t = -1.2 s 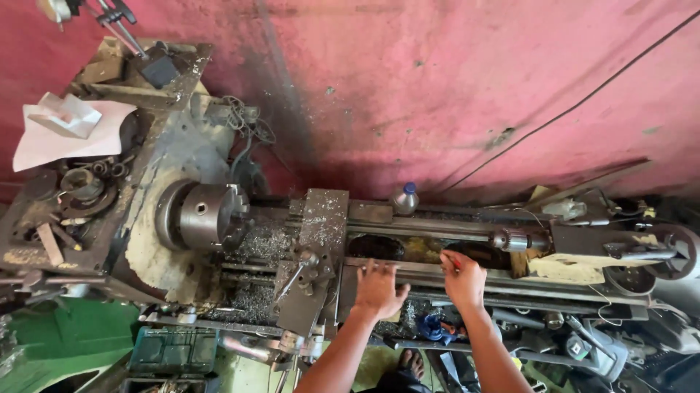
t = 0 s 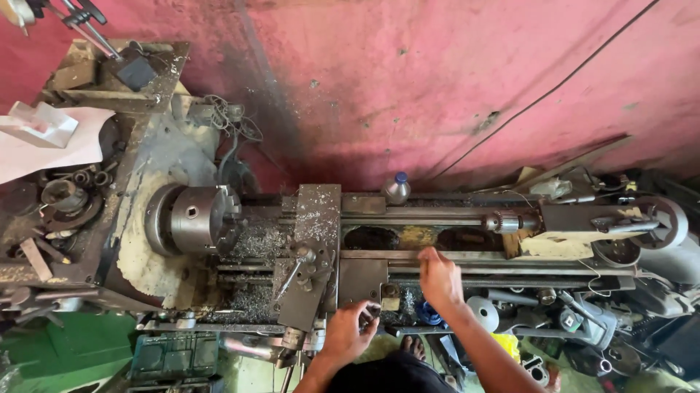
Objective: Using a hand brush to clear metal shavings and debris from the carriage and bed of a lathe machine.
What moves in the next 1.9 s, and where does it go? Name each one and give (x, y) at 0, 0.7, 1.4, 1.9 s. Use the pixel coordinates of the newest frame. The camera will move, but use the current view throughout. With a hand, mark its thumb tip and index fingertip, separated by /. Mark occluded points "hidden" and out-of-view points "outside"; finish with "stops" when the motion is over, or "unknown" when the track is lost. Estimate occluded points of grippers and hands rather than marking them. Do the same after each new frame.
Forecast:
small hand brush with red handle: (427, 258) (403, 257) (393, 253) (411, 257)
small dark metal part: (369, 313) (370, 321) (371, 329) (369, 332)
left hand: (379, 321)/(380, 307) (381, 327)/(382, 313) (383, 335)/(380, 318) (382, 337)/(380, 320)
right hand: (429, 264)/(420, 258) (405, 260)/(403, 251) (395, 254)/(405, 240) (403, 257)/(408, 259)

